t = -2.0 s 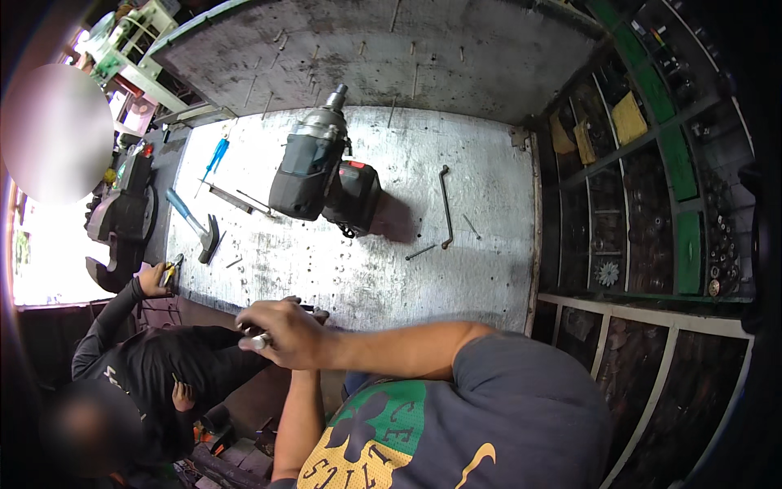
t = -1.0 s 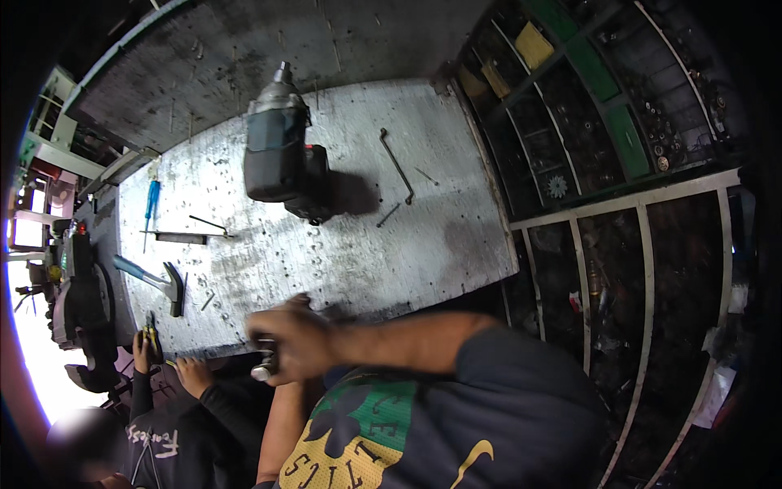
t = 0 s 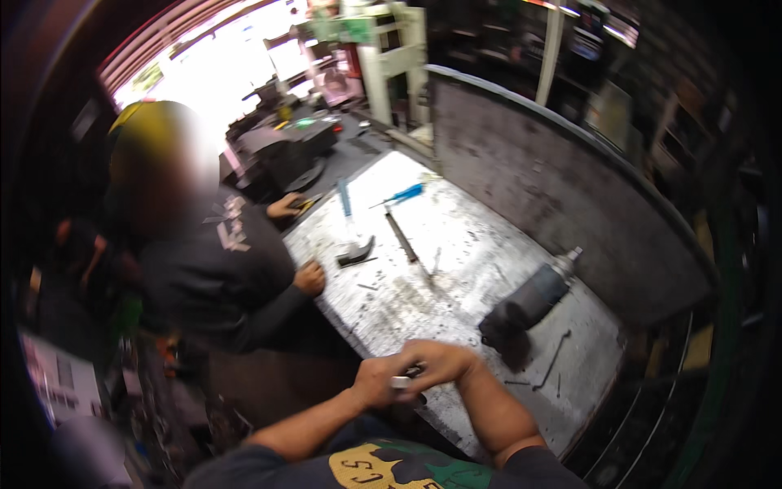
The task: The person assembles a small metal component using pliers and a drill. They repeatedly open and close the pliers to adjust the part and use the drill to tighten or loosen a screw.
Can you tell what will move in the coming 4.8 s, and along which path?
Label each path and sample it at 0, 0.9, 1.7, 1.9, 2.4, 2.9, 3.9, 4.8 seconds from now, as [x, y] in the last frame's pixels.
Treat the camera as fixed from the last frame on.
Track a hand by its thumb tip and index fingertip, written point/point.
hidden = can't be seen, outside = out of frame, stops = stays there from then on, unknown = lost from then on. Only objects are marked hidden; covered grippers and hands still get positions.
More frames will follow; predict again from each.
metal locking pliers: [406, 378] [401, 378] [420, 355] [398, 358] [389, 370] [427, 357] [409, 367] [411, 368]
left hand: [408, 387]/[409, 358] [429, 389]/[429, 364] [418, 375]/[421, 357] [415, 370]/[413, 357] [403, 368]/[406, 346] [434, 377]/[431, 352] [430, 386]/[430, 364] [412, 371]/[411, 350]
right hand: [404, 398]/[395, 385] [376, 385]/[387, 364] [391, 365]/[415, 332] [382, 373]/[381, 359] [378, 394]/[371, 381] [396, 374]/[396, 355] [400, 389]/[406, 368] [372, 377]/[390, 350]

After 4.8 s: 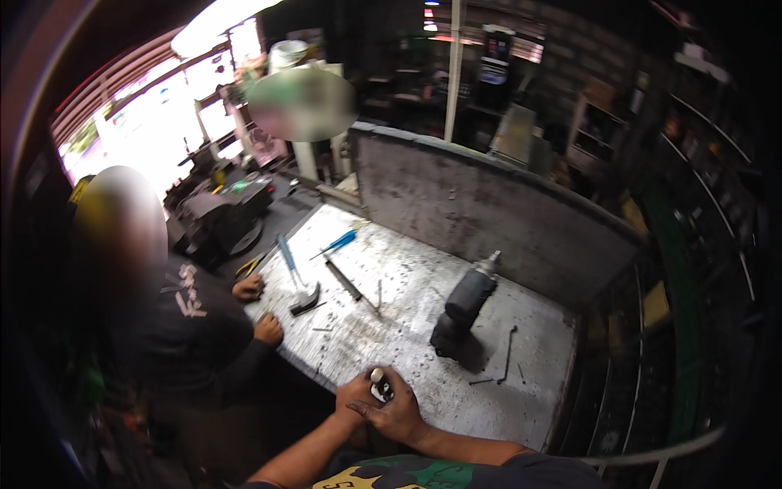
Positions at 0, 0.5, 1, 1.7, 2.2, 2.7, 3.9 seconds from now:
metal locking pliers: [381, 385] [398, 377] [384, 373] [380, 390] [391, 402] stops
small dark metal component: hidden hidden hidden [390, 403] [406, 411] [411, 408] [404, 408]
left hand: [383, 396]/[377, 377] [398, 401]/[402, 368] [396, 398]/[400, 381] [395, 405]/[387, 394] [397, 414]/[394, 397] stops
right hand: [350, 401]/[359, 374] [366, 384]/[390, 354] [352, 391]/[364, 366] [442, 168]/[461, 125] [451, 160]/[458, 144] [451, 160]/[461, 144] [448, 155]/[459, 151]

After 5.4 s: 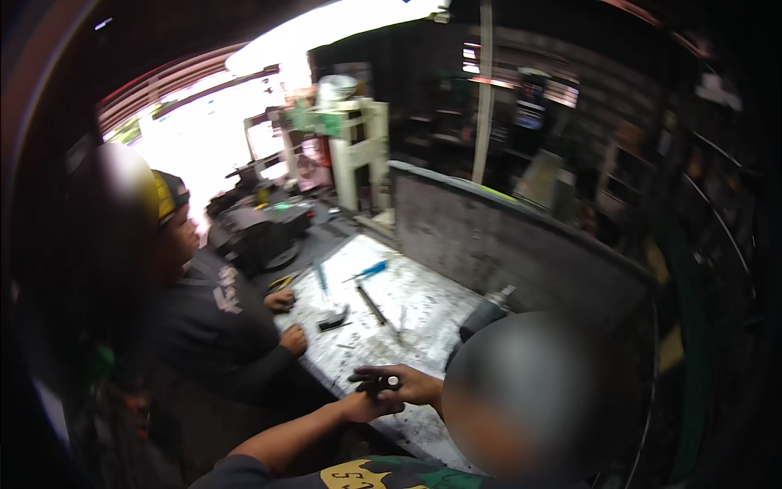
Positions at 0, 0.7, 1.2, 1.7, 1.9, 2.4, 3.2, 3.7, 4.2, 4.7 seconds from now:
metal locking pliers: [389, 383] [391, 388] [370, 390] [397, 392] [394, 381] [370, 395] [381, 367] [395, 390] [377, 384] [391, 369]
left hand: [395, 411]/[399, 401] [405, 407]/[388, 389] [389, 421]/[390, 401] [396, 420]/[407, 397] [395, 407]/[398, 388] [386, 409]/[384, 393] [386, 404]/[392, 389] [407, 413]/[395, 389] [390, 409]/[389, 396] [382, 408]/[382, 382]
right hand: [376, 399]/[358, 368] [372, 397]/[376, 378] [360, 411]/[358, 389] [374, 400]/[384, 373] [369, 396]/[391, 361] [358, 406]/[360, 378] [354, 384]/[373, 358] [373, 404]/[374, 377] [358, 400]/[362, 382] [372, 383]/[381, 366]

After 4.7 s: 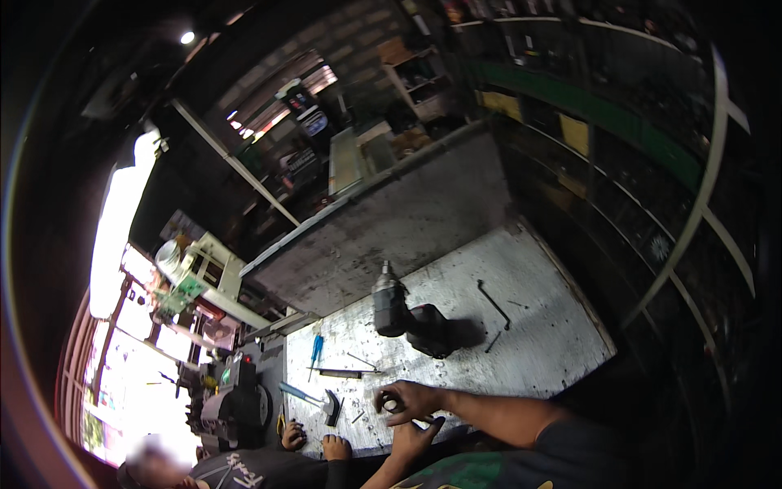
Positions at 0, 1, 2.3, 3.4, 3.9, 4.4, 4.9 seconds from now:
metal locking pliers: [390, 403] [409, 408] [388, 423] [474, 384] [463, 390] stops
left hand: [434, 425]/[412, 410] [443, 421]/[440, 419] [436, 430]/[412, 420] [458, 398]/[479, 399] [470, 404]/[487, 402] [474, 412]/[493, 413] [474, 410]/[471, 409]
right hand: [389, 426]/[382, 409] [396, 434]/[386, 400] [402, 437]/[362, 433] [498, 358]/[486, 355] [485, 392]/[490, 393] [494, 424]/[481, 409] [504, 405]/[479, 399]

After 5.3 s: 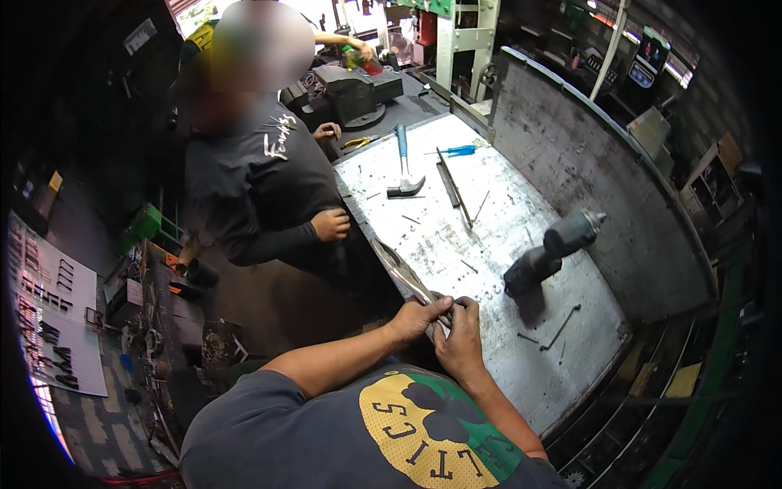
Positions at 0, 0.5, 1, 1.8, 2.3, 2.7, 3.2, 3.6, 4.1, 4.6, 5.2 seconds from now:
metal locking pliers: [409, 281] [412, 287] [427, 241] [365, 132] [360, 131] [377, 128] [370, 114] [370, 127] [353, 124] [359, 133] [367, 129]
small dark metal component: hidden hidden hidden [341, 188] [338, 177] hidden hidden hidden hidden hidden [366, 168]
left hand: [449, 300]/[452, 307] [395, 288]/[400, 258] [418, 273]/[418, 247] [349, 192]/[338, 174] [347, 177]/[342, 164] [375, 152]/[376, 128] [381, 140]/[383, 133] [373, 161]/[382, 152] [361, 158]/[361, 153] [371, 170]/[371, 159] [370, 169]/[365, 164]
right hand: [442, 325]/[453, 304] [422, 311]/[440, 313] [437, 223]/[448, 218] [375, 112]/[379, 100] [368, 114]/[378, 103] [371, 120]/[381, 106] [360, 111]/[368, 110] [361, 118]/[369, 119] [331, 123]/[340, 121] [338, 138]/[351, 131] [358, 134]/[360, 135]

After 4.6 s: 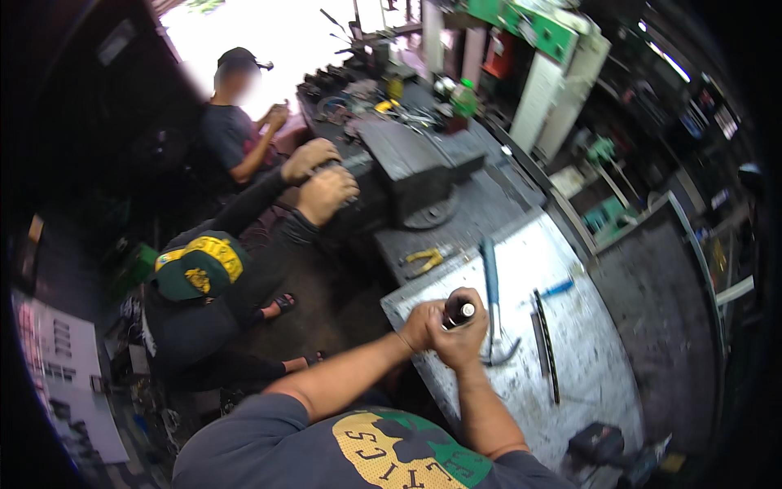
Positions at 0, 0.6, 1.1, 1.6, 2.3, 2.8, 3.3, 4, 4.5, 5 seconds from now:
metal locking pliers: [458, 313] [472, 306] [465, 306] [470, 293] [464, 343] [462, 305] [461, 289] [453, 273] [443, 288] [434, 314]
left hand: [451, 326]/[451, 303] [453, 329]/[444, 316] [465, 329]/[463, 305] [459, 329]/[459, 322] [464, 330]/[459, 310] [449, 323]/[454, 314] [444, 285]/[459, 275] [450, 286]/[467, 275] [437, 302]/[447, 294] [435, 359]/[459, 309]
right hand: [423, 315]/[444, 304] [457, 317]/[458, 310] [446, 318]/[460, 302] [448, 287]/[456, 280] [450, 348]/[449, 330] [442, 321]/[436, 303] [436, 292]/[482, 280] [441, 265]/[468, 264] [423, 273]/[455, 278] [422, 332]/[438, 299]

